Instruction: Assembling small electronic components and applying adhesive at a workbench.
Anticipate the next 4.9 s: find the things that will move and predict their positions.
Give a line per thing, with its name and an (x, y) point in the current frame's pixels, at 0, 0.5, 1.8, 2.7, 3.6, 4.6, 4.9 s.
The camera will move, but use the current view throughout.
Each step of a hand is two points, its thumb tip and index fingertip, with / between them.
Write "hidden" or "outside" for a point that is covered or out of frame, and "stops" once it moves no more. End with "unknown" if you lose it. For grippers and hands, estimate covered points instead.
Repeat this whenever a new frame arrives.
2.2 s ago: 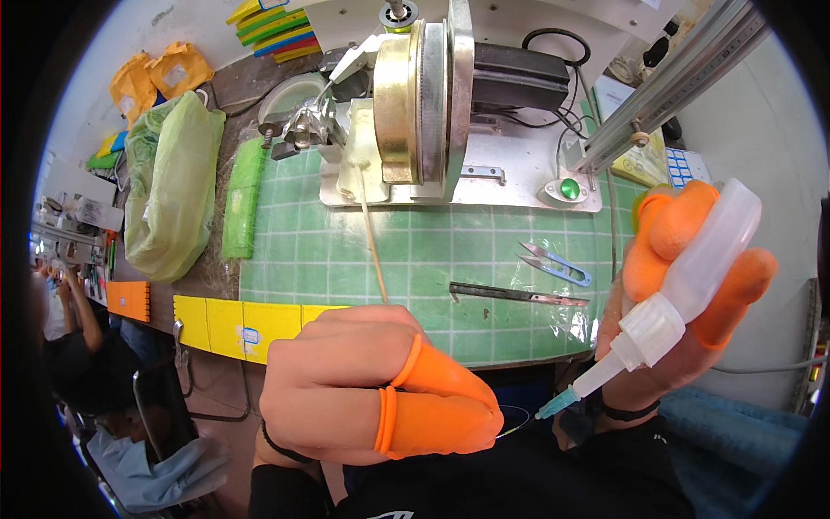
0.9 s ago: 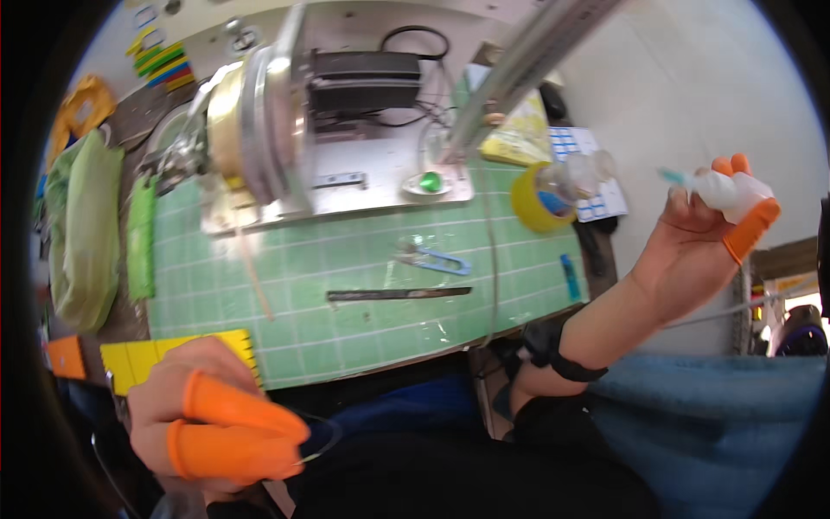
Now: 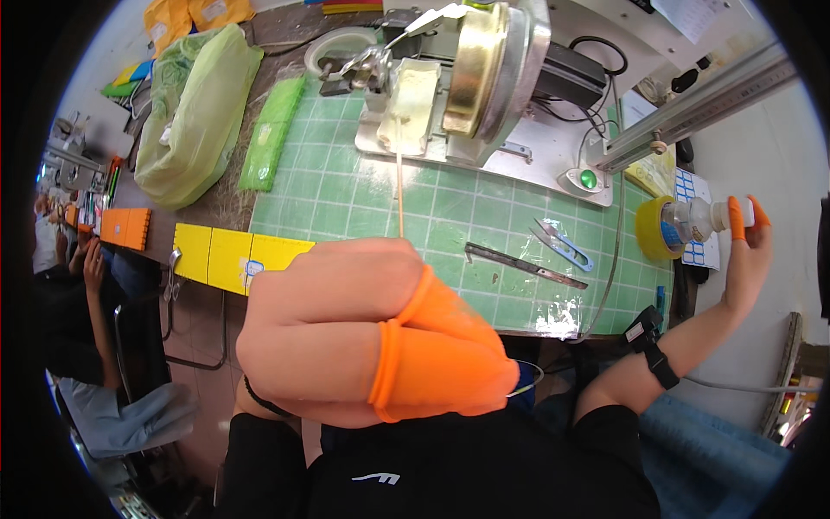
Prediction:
hook with thin line loop: (525, 378) (529, 402) (424, 339) hidden hidden hidden hidden
left hand: (474, 404)/(474, 363) (497, 430)/(478, 372) (404, 354)/(400, 323) unknown
right hand: (739, 207)/(746, 199) (518, 432)/(551, 379) (473, 355)/(443, 337) (351, 321)/(299, 261) (356, 316)/(306, 257) (416, 296)/(398, 239) (405, 268)/(392, 211)

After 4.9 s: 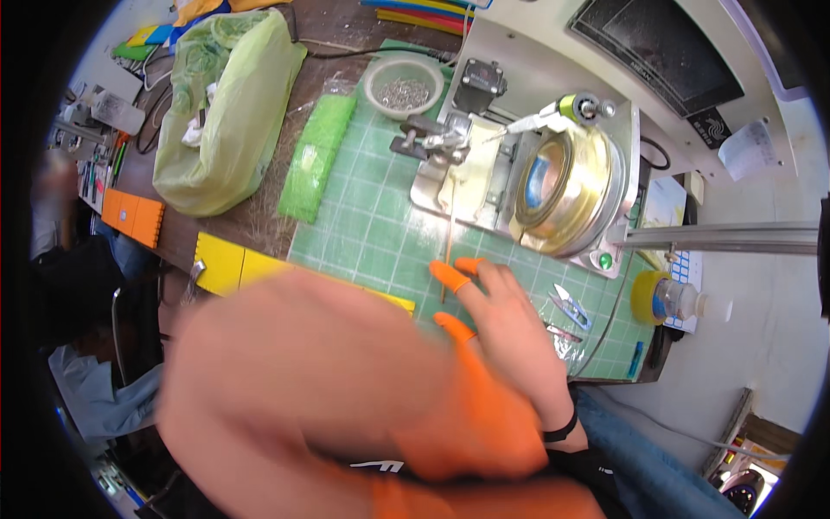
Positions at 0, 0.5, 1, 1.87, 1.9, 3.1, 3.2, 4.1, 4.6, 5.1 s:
small metal hook: hidden hidden hidden (422, 82) (422, 82) (459, 317) (457, 319) hidden hidden hidden
left hand: (383, 446)/(397, 438) (405, 92)/(412, 79) (410, 79)/(419, 75) (411, 77)/(404, 72) (411, 77)/(404, 72) (430, 345)/(440, 312) (430, 337)/(442, 315) (405, 136)/(412, 124) (461, 134)/(472, 119) (461, 144)/(476, 125)
right hand: (454, 316)/(453, 266) (445, 298)/(450, 266) (460, 296)/(463, 270) (465, 298)/(469, 277) (466, 298)/(469, 278) (460, 351)/(464, 320) (461, 355)/(455, 324) (501, 166)/(494, 154) stops

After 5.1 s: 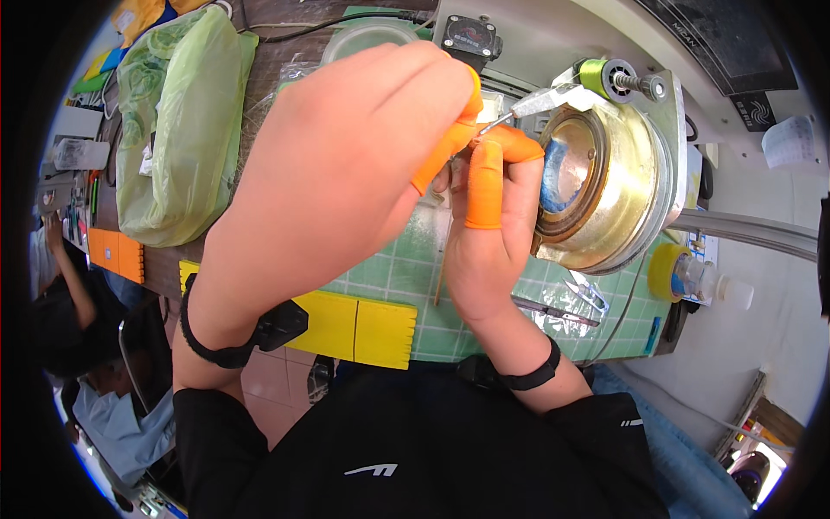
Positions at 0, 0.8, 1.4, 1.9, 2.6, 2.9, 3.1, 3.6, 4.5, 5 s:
left hand: (430, 134)/(447, 107) (400, 162)/(421, 137) (404, 175)/(429, 145) (412, 189)/(437, 156) (311, 187)/(328, 162) (344, 204)/(352, 198) (366, 221)/(374, 182) (504, 348)/(518, 324) (530, 362)/(548, 336) (633, 394)/(641, 362)
right hand: (482, 155)/(477, 138) (468, 147)/(481, 139) (470, 147)/(480, 140) (488, 157)/(486, 141) (417, 173)/(420, 136) (403, 179)/(413, 133) (414, 288)/(438, 198) unknown

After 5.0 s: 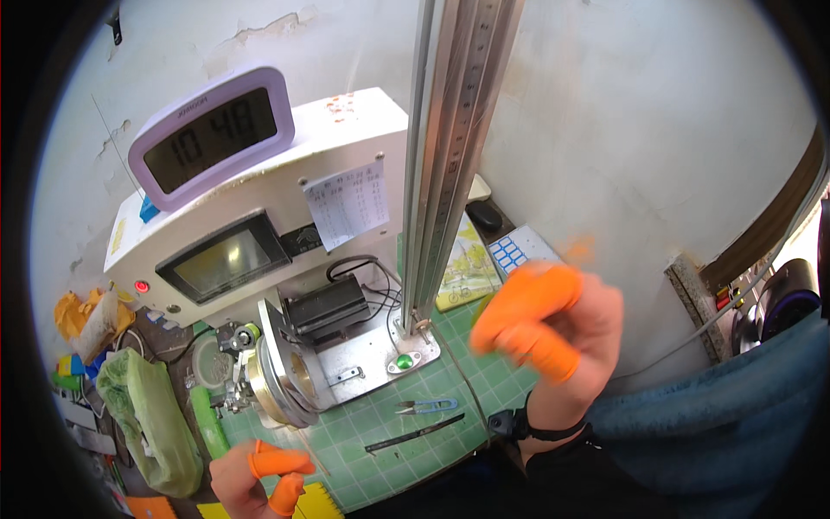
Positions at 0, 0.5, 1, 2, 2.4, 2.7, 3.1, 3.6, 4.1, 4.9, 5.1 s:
left hand: (306, 470)/(304, 453) (356, 502)/(349, 470) (246, 482)/(234, 470) (265, 388)/(250, 378) (226, 414)/(215, 400) (238, 389)/(228, 380) (206, 423)/(200, 409) (224, 432)/(222, 412) (207, 414)/(200, 392) (202, 421)/(198, 402) (185, 429)/(181, 408)
right hand: (497, 335)/(498, 327) (391, 493)/(390, 477) (363, 472)/(351, 456) (320, 359)/(314, 346) (329, 362)/(320, 345) (319, 367)/(314, 353) (360, 344)/(354, 329) (380, 349)/(376, 338) (446, 317)/(441, 306) (452, 330)/(446, 318) (510, 334)/(497, 311)

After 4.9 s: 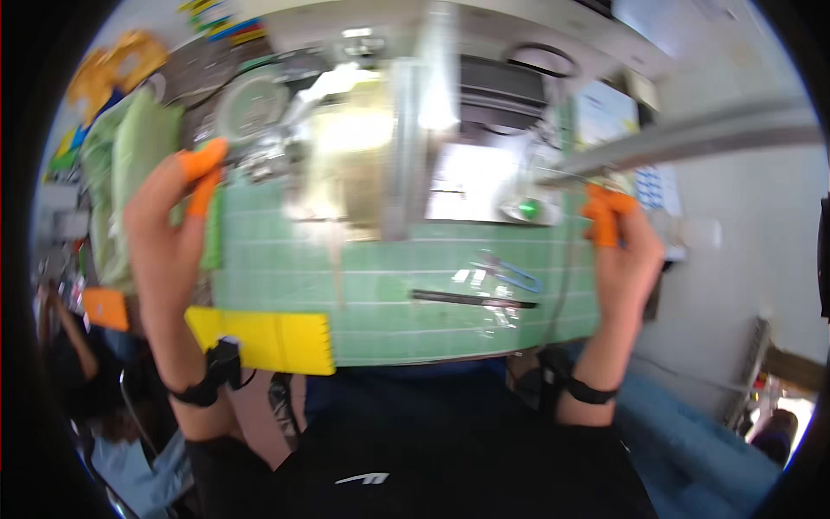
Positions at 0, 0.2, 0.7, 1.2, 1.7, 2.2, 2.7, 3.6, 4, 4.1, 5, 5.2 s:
left hand: (191, 195)/(197, 162) (161, 206)/(167, 171) (215, 186)/(244, 137) (363, 21)/(410, 14) (252, 140)/(266, 115) (214, 321)/(224, 306) (253, 164)/(254, 135) (280, 310)/(264, 302) (257, 192)/(250, 137) (270, 188)/(266, 137) (260, 209)/(254, 189) (260, 211)/(254, 189)
right hand: (594, 211)/(597, 195) (714, 278)/(705, 241) (286, 219)/(306, 161) (323, 153)/(322, 137) (327, 135)/(330, 115) (323, 154)/(325, 144) (329, 134)/(333, 117) (313, 159)/(313, 148) (310, 156)/(310, 145) stops

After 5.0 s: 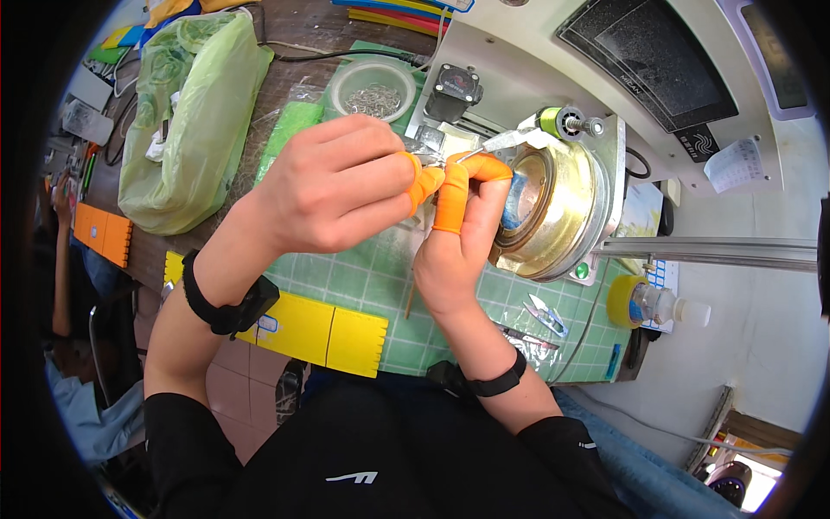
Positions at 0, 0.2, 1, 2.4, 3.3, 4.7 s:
thin wooden stick: (411, 293) (411, 293) (411, 293) (441, 201) (442, 267) (440, 268)
left hand: (385, 202)/(395, 182) (385, 204)/(397, 183) (353, 236)/(363, 203) (407, 308)/(404, 299) (397, 301)/(394, 293) (396, 95)/(402, 101)
right hand: (449, 176)/(453, 166) (448, 176)/(452, 165) (426, 225)/(422, 215) (437, 267)/(447, 220) (433, 328)/(451, 277) (637, 300)/(613, 285)

